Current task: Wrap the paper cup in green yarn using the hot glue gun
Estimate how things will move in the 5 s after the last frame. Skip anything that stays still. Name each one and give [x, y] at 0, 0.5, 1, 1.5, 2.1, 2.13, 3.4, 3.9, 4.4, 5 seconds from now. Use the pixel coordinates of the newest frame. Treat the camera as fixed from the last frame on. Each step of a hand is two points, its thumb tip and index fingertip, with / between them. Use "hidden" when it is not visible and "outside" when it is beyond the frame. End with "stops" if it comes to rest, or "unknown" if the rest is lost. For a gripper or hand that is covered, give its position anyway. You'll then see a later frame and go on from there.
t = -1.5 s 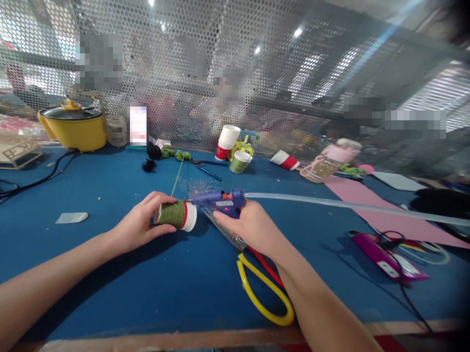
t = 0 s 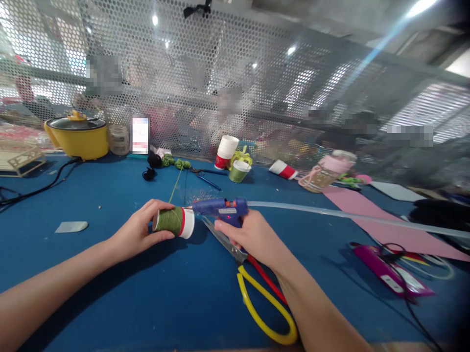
paper cup wrapped in green yarn: [175, 222] [175, 221] [176, 222] [178, 228] [181, 233] [181, 233] [182, 232] [182, 230] [182, 225] [184, 238]
blue hot glue gun: [225, 209] [226, 194] [214, 197] [210, 196] stops
bundle of green yarn: [182, 164] [182, 164] [182, 164] [182, 164] [182, 164] [182, 164] [182, 164] [182, 164] [182, 164] [188, 175]
left hand: [172, 232]/[174, 209] [171, 231]/[175, 208] [172, 233]/[176, 209] [174, 240]/[179, 213] [177, 245]/[179, 217] [177, 245]/[179, 217] [175, 247]/[182, 220] [174, 245]/[181, 221] [176, 245]/[177, 210] [178, 251]/[184, 221]
right hand: [217, 221]/[226, 231] [223, 199]/[227, 206] [212, 195]/[221, 201] [170, 195]/[173, 201] [187, 190]/[190, 198] [187, 190]/[190, 199] [182, 204]/[188, 211] [183, 199]/[188, 208] [193, 212]/[193, 207] [184, 200]/[185, 207]

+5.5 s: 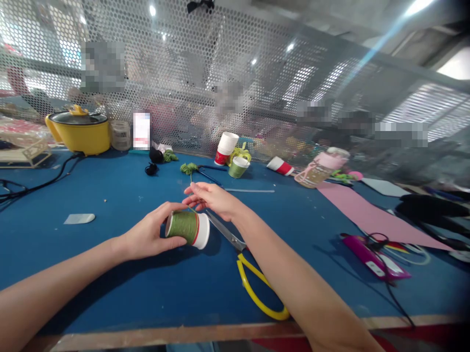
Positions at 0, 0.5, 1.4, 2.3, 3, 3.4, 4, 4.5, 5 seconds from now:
paper cup wrapped in green yarn: [188, 228] [189, 229] [190, 234] [187, 230] [191, 237] [193, 243] [190, 239] [188, 236] [182, 219]
blue hot glue gun: [214, 190] [214, 190] [214, 190] [214, 190] [214, 190] [214, 190] [214, 190] [220, 190] [227, 191]
bundle of green yarn: [189, 168] [189, 168] [191, 167] [171, 153] [179, 157] stops
left hand: [184, 240]/[189, 209] [184, 240]/[187, 208] [184, 244]/[192, 211] [183, 243]/[187, 199] [183, 248]/[188, 203] [186, 255]/[195, 226] [184, 251]/[189, 224] [182, 248]/[194, 222] [175, 229]/[183, 208]
right hand: [189, 183]/[186, 195] [185, 202]/[189, 214] [187, 150]/[185, 144] [176, 162]/[184, 165] [184, 210]/[186, 211] [181, 190]/[181, 197] [229, 201]/[228, 202] [223, 201]/[221, 198] [222, 205]/[219, 204]

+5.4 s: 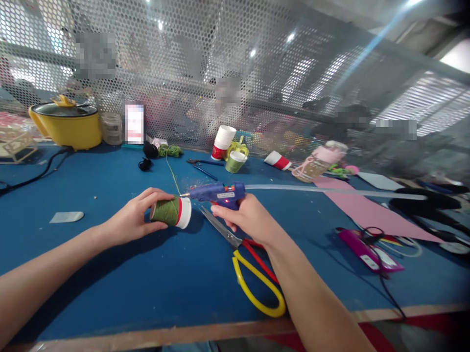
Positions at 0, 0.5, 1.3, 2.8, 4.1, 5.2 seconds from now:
blue hot glue gun: [223, 194] [219, 198] stops

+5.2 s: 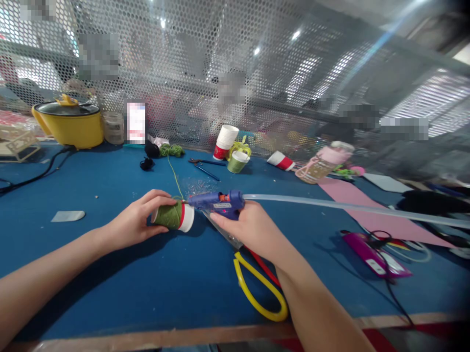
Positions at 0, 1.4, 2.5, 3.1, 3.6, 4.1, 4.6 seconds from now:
paper cup wrapped in green yarn: [175, 216] [176, 217] [182, 226] [183, 237] [186, 237] stops
blue hot glue gun: [222, 201] [220, 189] [226, 192] stops
left hand: [167, 224]/[176, 205] [170, 228]/[179, 207] [173, 235]/[185, 208] [178, 250]/[181, 221] [177, 253]/[184, 220] [176, 253]/[187, 222] [176, 251]/[188, 223]
right hand: [214, 213]/[218, 219] [220, 190]/[224, 198] [182, 194]/[188, 197] [198, 179]/[204, 185] [192, 187]/[198, 193] [187, 198]/[193, 201] [183, 206]/[191, 207]

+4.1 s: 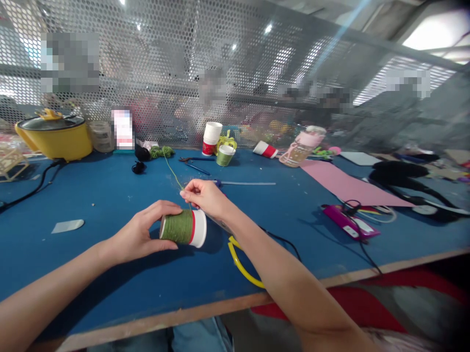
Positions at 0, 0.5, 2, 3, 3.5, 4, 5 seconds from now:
paper cup wrapped in green yarn: [184, 227] [184, 226] [173, 213] [180, 231] [175, 221] [172, 213] [165, 206]
blue hot glue gun: [217, 183] [217, 183] [217, 183] [217, 183] [210, 186] [211, 180] [208, 193]
left hand: [175, 244]/[182, 214] [175, 241]/[183, 215] [173, 224]/[172, 200] [177, 242]/[186, 209] [173, 232]/[177, 207] [171, 225]/[171, 200] [167, 215]/[163, 195]
right hand: [180, 194]/[186, 196] [177, 201]/[184, 202] [182, 206]/[184, 202] [175, 188]/[168, 195] [214, 195]/[219, 194] [214, 189]/[216, 192] [204, 207]/[213, 214]

